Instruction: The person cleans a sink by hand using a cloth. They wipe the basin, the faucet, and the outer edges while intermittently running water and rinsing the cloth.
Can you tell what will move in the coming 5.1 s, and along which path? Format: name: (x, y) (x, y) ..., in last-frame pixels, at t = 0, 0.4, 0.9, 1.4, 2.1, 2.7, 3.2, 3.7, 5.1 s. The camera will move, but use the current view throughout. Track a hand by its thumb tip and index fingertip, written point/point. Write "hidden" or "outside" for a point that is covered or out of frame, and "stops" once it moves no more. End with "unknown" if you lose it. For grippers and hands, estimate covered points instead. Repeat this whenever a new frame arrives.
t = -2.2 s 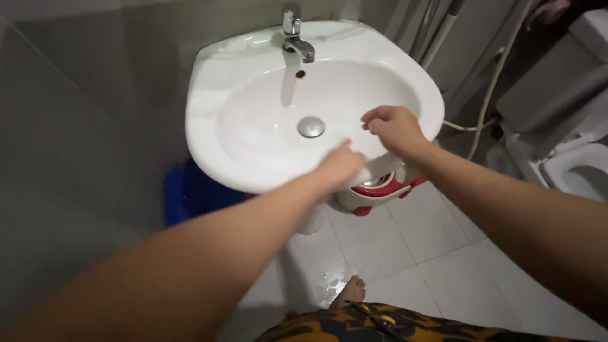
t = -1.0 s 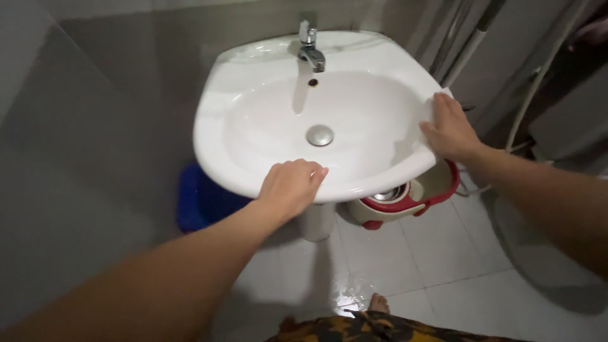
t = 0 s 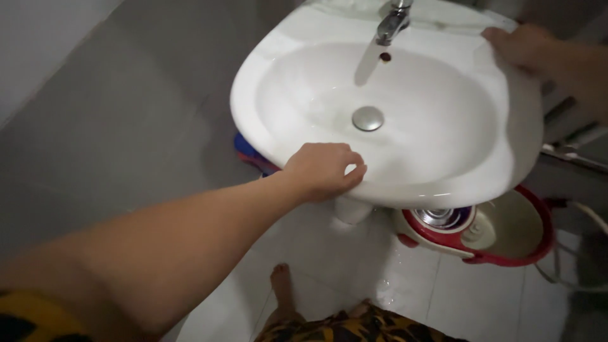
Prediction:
thin white cloth: (508, 93) (502, 87) (487, 178) (394, 188) (306, 158) (249, 136) (246, 88) (281, 57) (339, 29)
left hand: (359, 171)/(357, 169) (362, 166)/(358, 169) (352, 166)/(359, 163) (341, 139)/(360, 128) (309, 177)/(314, 175) (288, 141)/(252, 120) (265, 96)/(219, 87) (289, 70)/(275, 68) (347, 39)/(356, 7)
right hand: (484, 36)/(514, 59) (504, 66)/(537, 82) (489, 153)/(551, 159) (418, 180)/(413, 199) (332, 141)/(301, 153) (274, 148)/(274, 184) (364, 129)/(367, 132) (369, 143)/(374, 145) (368, 138)/(375, 145)

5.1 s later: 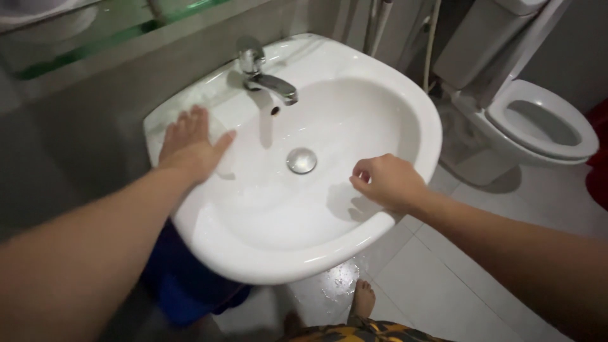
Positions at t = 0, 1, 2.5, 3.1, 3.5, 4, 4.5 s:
thin white cloth: (209, 135) (300, 168) (287, 73) (329, 66) (314, 42) hidden hidden
left hand: (230, 135)/(201, 107) (325, 201)/(318, 173) (309, 74)/(283, 57) (367, 82)/(358, 61) (346, 57)/(335, 38) (416, 131)/(416, 99) (388, 156)/(391, 129)
right hand: (355, 181)/(357, 180) (357, 181)/(358, 183) (389, 130)/(386, 132) (388, 132)/(384, 136) (389, 128)/(386, 131) (423, 104)/(422, 93) (421, 106)/(414, 98)

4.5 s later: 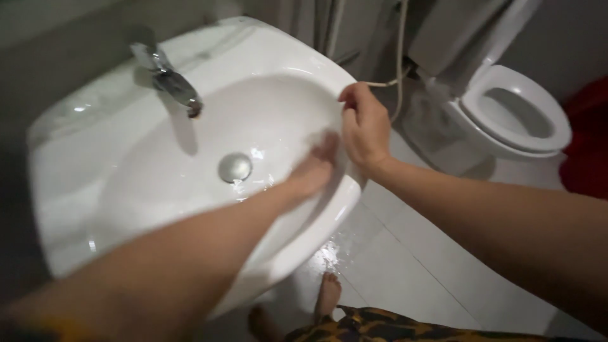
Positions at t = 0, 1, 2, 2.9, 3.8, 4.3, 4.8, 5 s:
thin white cloth: hidden (317, 190) (173, 179) (289, 224) (275, 216) (199, 218) (278, 177) (269, 161)
left hand: (330, 162)/(334, 131) (322, 201)/(319, 175) (197, 205)/(195, 173) (298, 224)/(295, 236) (298, 226)/(301, 210) (226, 242)/(219, 215) (310, 197)/(300, 165) (296, 178)/(286, 150)
right hand: (352, 109)/(344, 100) (331, 121)/(326, 110) (291, 225)/(272, 203) (303, 168)/(304, 170) (306, 167)/(308, 168) stops

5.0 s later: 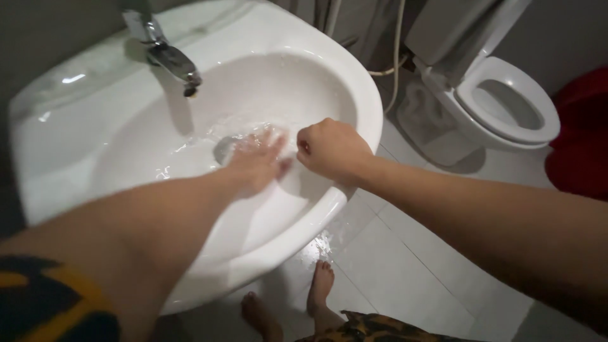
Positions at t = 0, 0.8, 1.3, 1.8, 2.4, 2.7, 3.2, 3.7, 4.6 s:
thin white cloth: (263, 143) (259, 191) (165, 75) (184, 62) (170, 54) (191, 43) (162, 51) (162, 50) (101, 49)
left hand: (291, 161)/(282, 133) (245, 196)/(262, 182) (145, 40)/(153, 58) (217, 56)/(194, 59) (211, 69)/(208, 63) (209, 42)/(203, 77) (193, 69)/(186, 50) (203, 69)/(202, 64) (74, 16)/(85, 20)
right hand: (303, 151)/(306, 153) (303, 150)/(304, 152) (304, 149)/(307, 151) (305, 151)/(307, 153) (306, 148)/(308, 151) (306, 148)/(307, 149) (310, 134)/(312, 89) (313, 134)/(315, 90) (317, 132)/(321, 84)

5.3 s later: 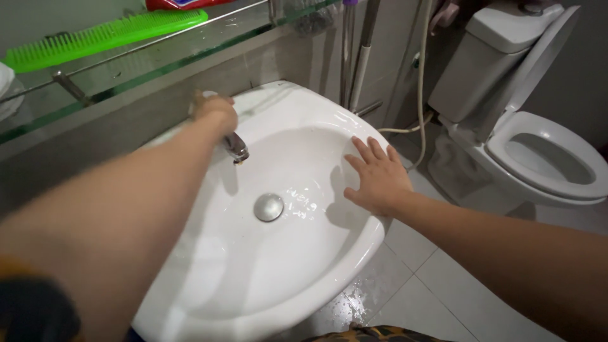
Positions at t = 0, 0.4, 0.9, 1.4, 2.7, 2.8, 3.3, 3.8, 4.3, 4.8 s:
thin white cloth: (207, 99) (219, 122) (207, 105) (212, 102) (235, 140) (227, 135) (235, 146) (249, 153) (285, 228) (304, 203)
left hand: (227, 124)/(232, 108) (226, 116)/(219, 99) (200, 103)/(200, 100) (223, 111)/(195, 85) (247, 137)/(252, 142) (236, 135)/(235, 132) (233, 134)/(236, 138) (227, 138)/(240, 148) (309, 250)/(299, 223) (326, 228)/(315, 200)
right hand: (348, 193)/(349, 155) (348, 194)/(348, 158) (348, 196)/(348, 161) (350, 194)/(352, 165) (350, 194)/(350, 172) (350, 194)/(350, 172) (349, 191)/(350, 173) (350, 192)/(352, 176) (351, 193)/(354, 179) (350, 194)/(352, 182)

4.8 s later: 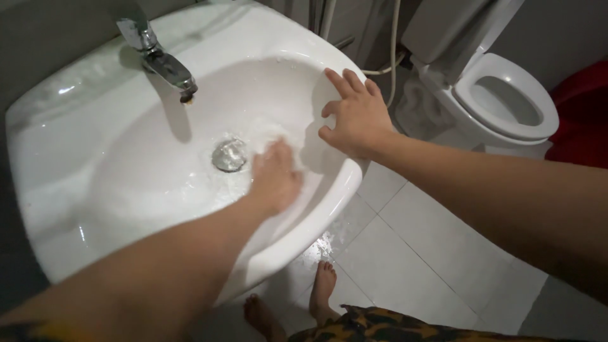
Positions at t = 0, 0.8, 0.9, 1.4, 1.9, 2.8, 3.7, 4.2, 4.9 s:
thin white cloth: (273, 146) (297, 136) (302, 169) (305, 148) (270, 125) hidden (202, 204) (216, 170) (289, 186)
left hand: (298, 172)/(285, 143) (306, 150)/(304, 125) (302, 169)/(304, 155) (302, 159)/(307, 135) (293, 139)/(264, 115) (140, 190)/(151, 149) (237, 229)/(225, 193) (231, 178)/(207, 151) (300, 197)/(286, 169)

